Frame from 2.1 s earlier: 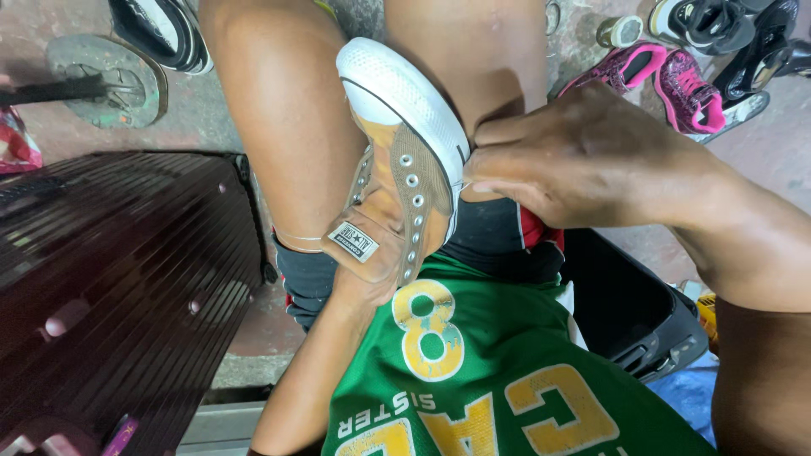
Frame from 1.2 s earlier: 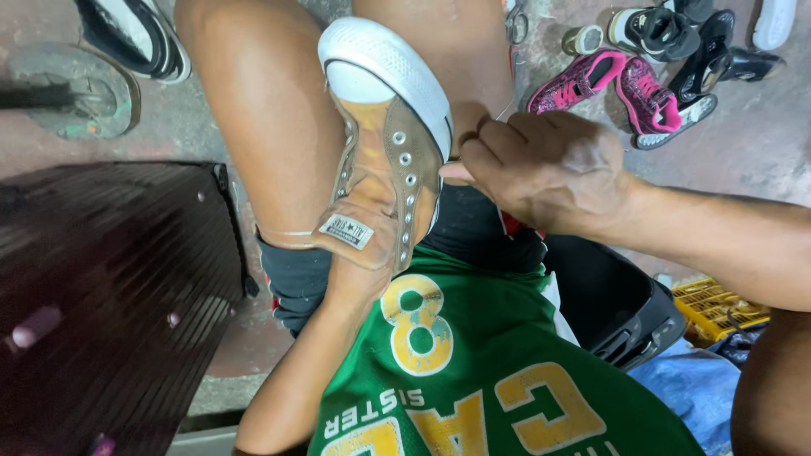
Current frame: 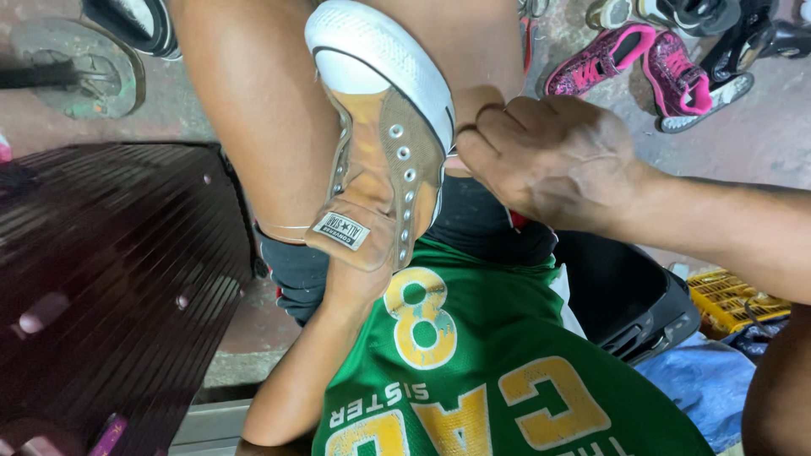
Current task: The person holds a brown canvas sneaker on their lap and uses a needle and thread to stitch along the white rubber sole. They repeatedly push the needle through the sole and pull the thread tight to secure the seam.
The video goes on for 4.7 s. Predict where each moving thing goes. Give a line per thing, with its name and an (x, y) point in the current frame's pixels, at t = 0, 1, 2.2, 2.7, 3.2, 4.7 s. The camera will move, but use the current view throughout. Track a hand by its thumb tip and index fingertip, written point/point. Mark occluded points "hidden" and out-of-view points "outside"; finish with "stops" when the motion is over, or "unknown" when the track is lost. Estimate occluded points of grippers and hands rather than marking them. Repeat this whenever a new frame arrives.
stitching awl needle: (452, 155) hidden hidden (542, 189) hidden (477, 167)
white thread: (449, 155) (466, 154) (423, 168) (445, 194) (460, 152) (296, 251)
left hand: (395, 222)/(387, 207) (378, 240)/(352, 223) (378, 166)/(383, 159) (480, 219)/(448, 94) (483, 224)/(419, 110) (254, 275)/(261, 319)
right hand: (458, 165)/(496, 148) (507, 153)/(540, 138) (457, 173)/(462, 142) (476, 205)/(486, 193) outside (408, 184)/(450, 110)

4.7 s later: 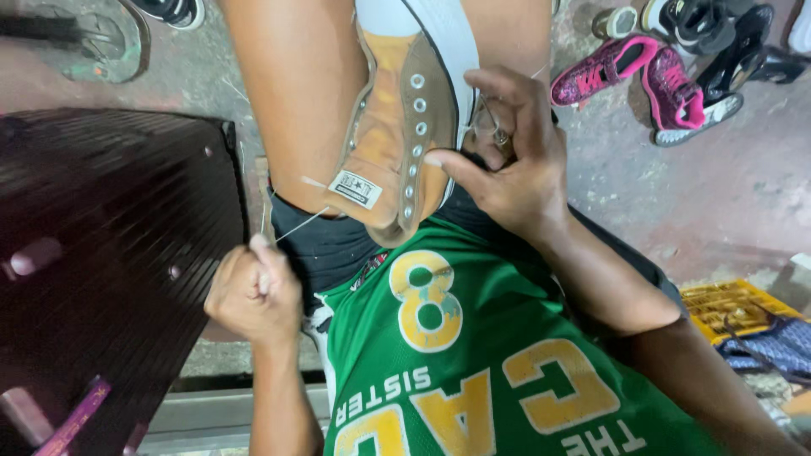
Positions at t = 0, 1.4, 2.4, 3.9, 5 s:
brown canvas sneaker: (405, 114) (397, 107) (392, 113) (400, 105) (399, 132)
stitching awl needle: (499, 137) (488, 142) (534, 103) (474, 131) (633, 22)
white thread: (299, 225) (464, 145) (304, 181) (307, 194) (512, 96)
left hand: (257, 243)/(261, 289) (367, 187)/(367, 188) (386, 191)/(394, 190) (404, 199)/(403, 194) (345, 194)/(369, 150)
right hand: (427, 153)/(480, 75) (441, 165)/(483, 135) (513, 103)/(508, 122) (424, 103)/(453, 117) (627, 37)/(612, 38)

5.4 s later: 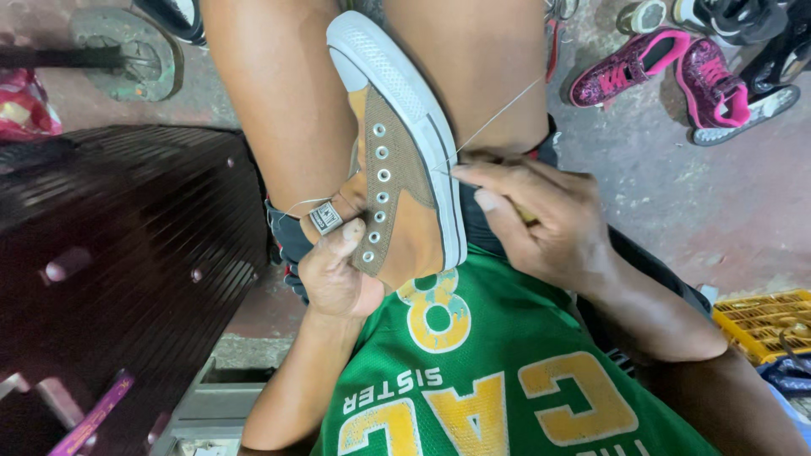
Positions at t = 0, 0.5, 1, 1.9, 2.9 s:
brown canvas sneaker: (395, 162) (398, 160) (406, 155) (423, 137) (456, 136)
stitching awl needle: (497, 194) (488, 180) (483, 161) hidden (560, 124)
white thread: (497, 117) (497, 117) (497, 117) (497, 117) (334, 257)
left hand: (353, 231)/(382, 177) (376, 241)/(392, 171) (412, 251)/(412, 204) (452, 224)/(445, 167) (251, 288)/(210, 288)
right hand: (487, 191)/(469, 169) (490, 184)/(468, 154) (506, 176)/(480, 145) (510, 160)/(478, 114) (540, 129)/(540, 118)

